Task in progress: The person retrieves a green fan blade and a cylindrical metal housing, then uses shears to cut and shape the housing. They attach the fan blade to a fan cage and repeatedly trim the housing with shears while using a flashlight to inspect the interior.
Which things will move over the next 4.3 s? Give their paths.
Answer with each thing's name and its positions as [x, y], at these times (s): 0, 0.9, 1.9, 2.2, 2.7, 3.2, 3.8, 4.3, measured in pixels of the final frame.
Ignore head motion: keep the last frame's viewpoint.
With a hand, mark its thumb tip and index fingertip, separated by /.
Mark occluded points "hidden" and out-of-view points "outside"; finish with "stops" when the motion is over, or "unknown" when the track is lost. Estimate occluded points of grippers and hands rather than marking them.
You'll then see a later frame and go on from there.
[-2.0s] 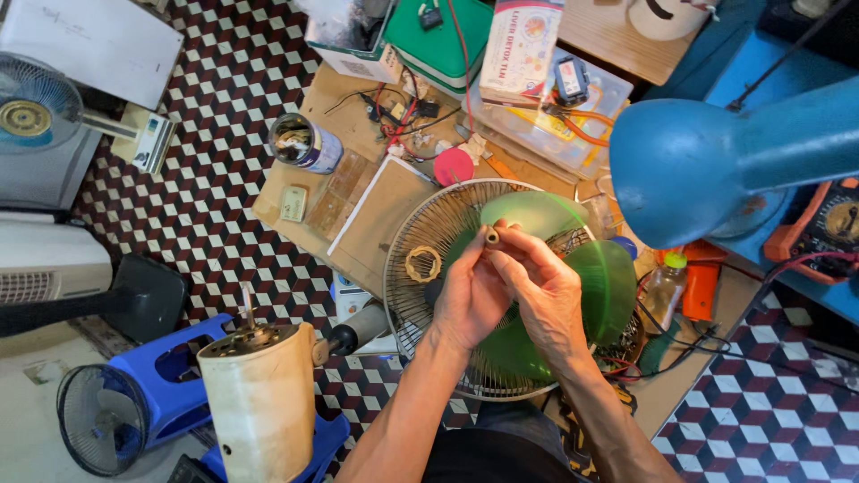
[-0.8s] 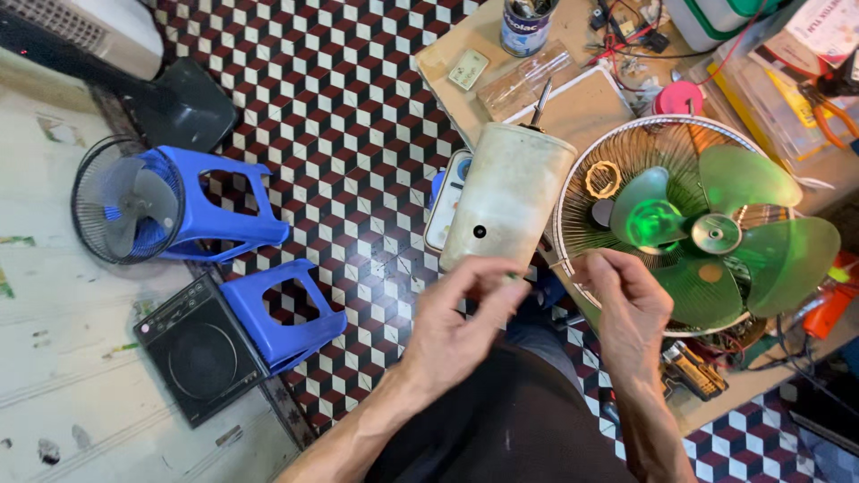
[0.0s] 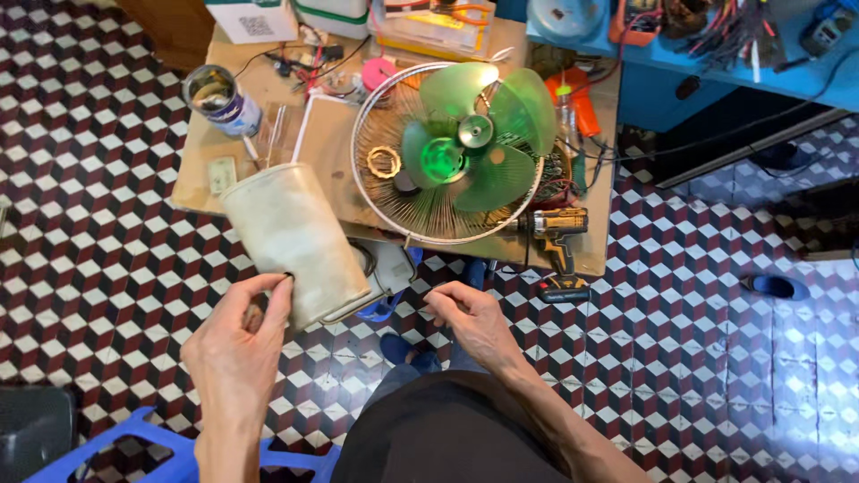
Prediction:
small cream plastic knob: hidden [484, 234] [272, 381] [192, 351] [156, 217] [240, 137] hidden hidden
left hand: [284, 287]/[273, 281] [485, 208]/[472, 200] [252, 383]/[262, 376] [191, 350]/[197, 332] [164, 220]/[172, 217] [235, 117]/[258, 126] [293, 110]/[310, 120] [296, 74]/[304, 85]
right hand: [433, 298]/[426, 302] [580, 185]/[580, 164] [378, 340]/[374, 318] [265, 393]/[271, 368] [206, 324]/[217, 310] [209, 209]/[222, 207] [264, 192]/[298, 198] [278, 179]/[327, 155]

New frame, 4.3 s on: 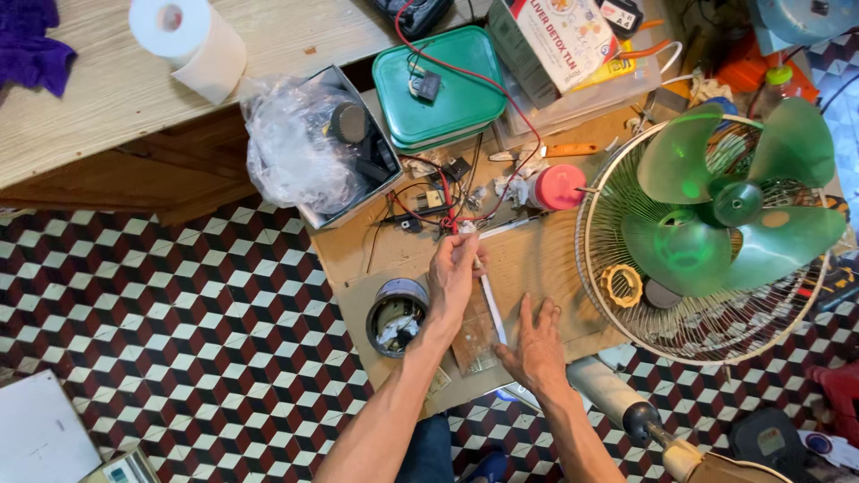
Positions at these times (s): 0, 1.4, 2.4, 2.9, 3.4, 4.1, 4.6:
steel scissor-like forceps: hidden hidden hidden [651, 97] [599, 212] outside outside
left hand: [471, 240]/[475, 240] [609, 183]/[599, 181] [630, 117]/[627, 126] [645, 107]/[635, 114] [590, 196]/[564, 209] outside outside
right hand: [496, 350]/[530, 294] [491, 349]/[526, 297] [475, 336]/[516, 293] [488, 354]/[525, 297] [500, 347]/[534, 311] outside outside

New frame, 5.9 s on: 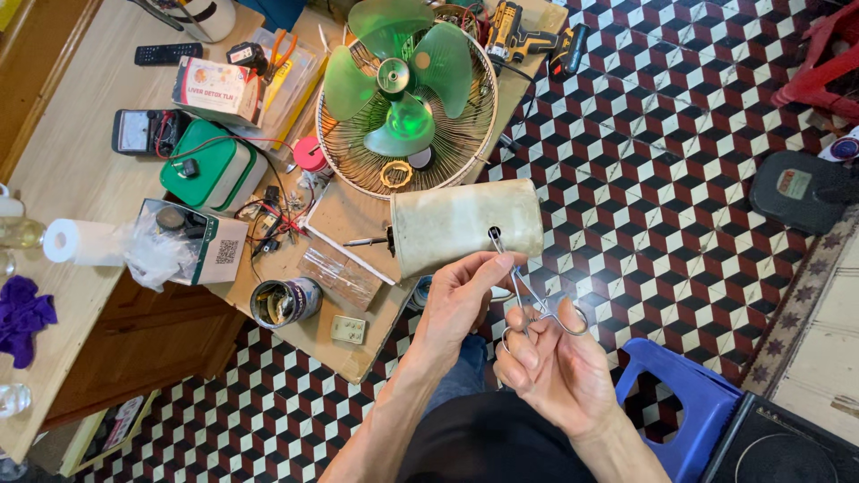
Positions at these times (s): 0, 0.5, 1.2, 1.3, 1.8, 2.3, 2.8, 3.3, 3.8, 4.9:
steel scissor-like forceps: [523, 287] [521, 284] [516, 284] [518, 282] [509, 284] [508, 286] [506, 269] [508, 269] stops
left hand: [504, 260]/[521, 263] [505, 263]/[522, 257] [496, 250]/[513, 250] [503, 247]/[518, 249] [500, 247]/[518, 257] [501, 251]/[523, 259] [500, 287]/[502, 301] [421, 204]/[423, 185] [442, 229]/[435, 213] [442, 227]/[433, 215]
right hand: [574, 301]/[520, 325] [570, 307]/[524, 335] [580, 311]/[541, 325] [593, 296]/[561, 309] [507, 345]/[544, 298] [504, 343]/[550, 304] [504, 333]/[541, 301] [504, 327]/[539, 320] [516, 321]/[552, 300] [503, 334]/[547, 299]

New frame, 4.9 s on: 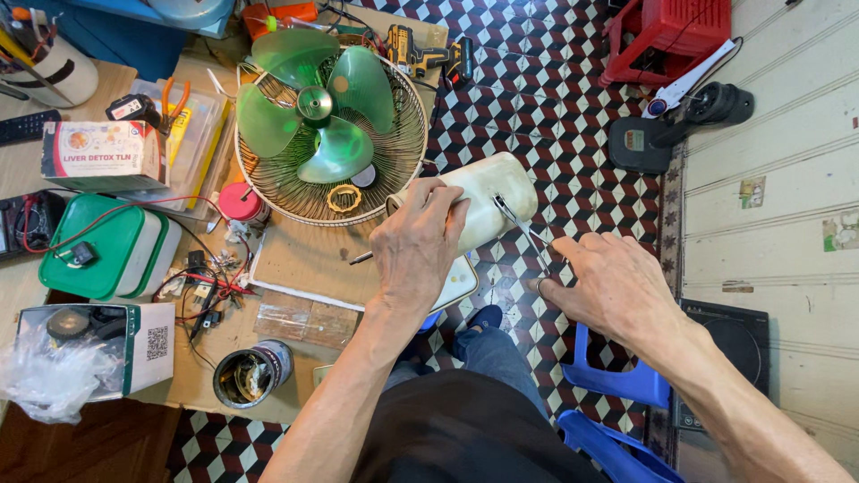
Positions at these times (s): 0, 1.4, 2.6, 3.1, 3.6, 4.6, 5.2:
steel scissor-like forceps: [526, 235] [513, 225] [515, 225] [562, 209] [565, 197] [396, 31] [347, 55]
left hand: [464, 205]/[454, 195] [464, 207]/[454, 195] [487, 197]/[487, 180] [484, 198]/[490, 167] [519, 202]/[514, 191] [412, 174]/[371, 176] [406, 126]/[400, 126]
right hand: [540, 290]/[562, 247] [522, 277]/[542, 244] [525, 274]/[548, 238] [562, 259]/[591, 216] [573, 226]/[570, 213] [412, 53]/[433, 46] [366, 63]/[371, 61]

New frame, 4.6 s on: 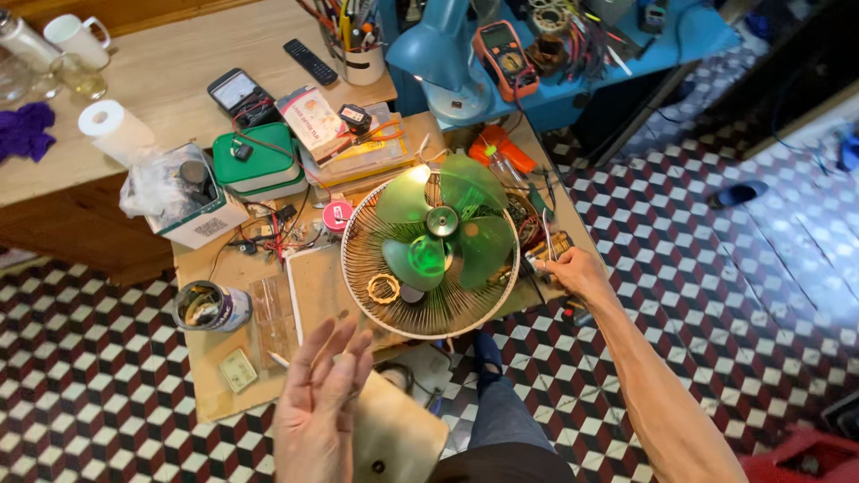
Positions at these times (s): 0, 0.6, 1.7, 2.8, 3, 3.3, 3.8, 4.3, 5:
steel scissor-like forceps: [548, 241] [517, 210] hidden hidden hidden hidden hidden hidden hidden
black flashlight with white label: [354, 117] [354, 117] [375, 151] [443, 476] outside outside outside outside outside
left hand: [344, 365]/[335, 327] [431, 316]/[438, 308] [429, 369]/[416, 350] outside/[316, 463] outside/[314, 464] [344, 477]/[327, 461] [343, 479]/[328, 462] outside/[345, 473] outside/[345, 479]
right hand: [540, 265]/[564, 278] [522, 229]/[529, 230] [369, 163]/[370, 141] outside/[400, 432] outside/[404, 459] outside/[407, 479] outside/[437, 462] outside outside

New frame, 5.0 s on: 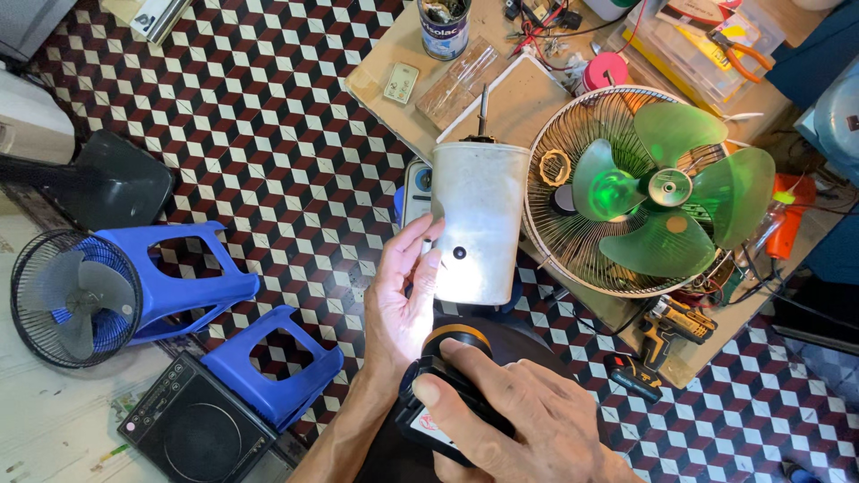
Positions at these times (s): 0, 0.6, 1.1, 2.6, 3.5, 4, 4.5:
black flashlight with white label: [450, 396] [527, 339] [503, 338] [507, 291] [560, 290] [546, 297] [527, 295]
left hand: [434, 256]/[425, 221] [426, 256]/[426, 227] [426, 258]/[420, 225] [420, 256]/[427, 230] [413, 259]/[415, 236] [403, 258]/[418, 238] [411, 254]/[429, 231]
right hand: [446, 420]/[430, 382] [496, 354]/[574, 286] [473, 350]/[546, 284] [477, 302]/[539, 228] [525, 306]/[595, 225] [516, 318]/[594, 233] [499, 315]/[564, 230]

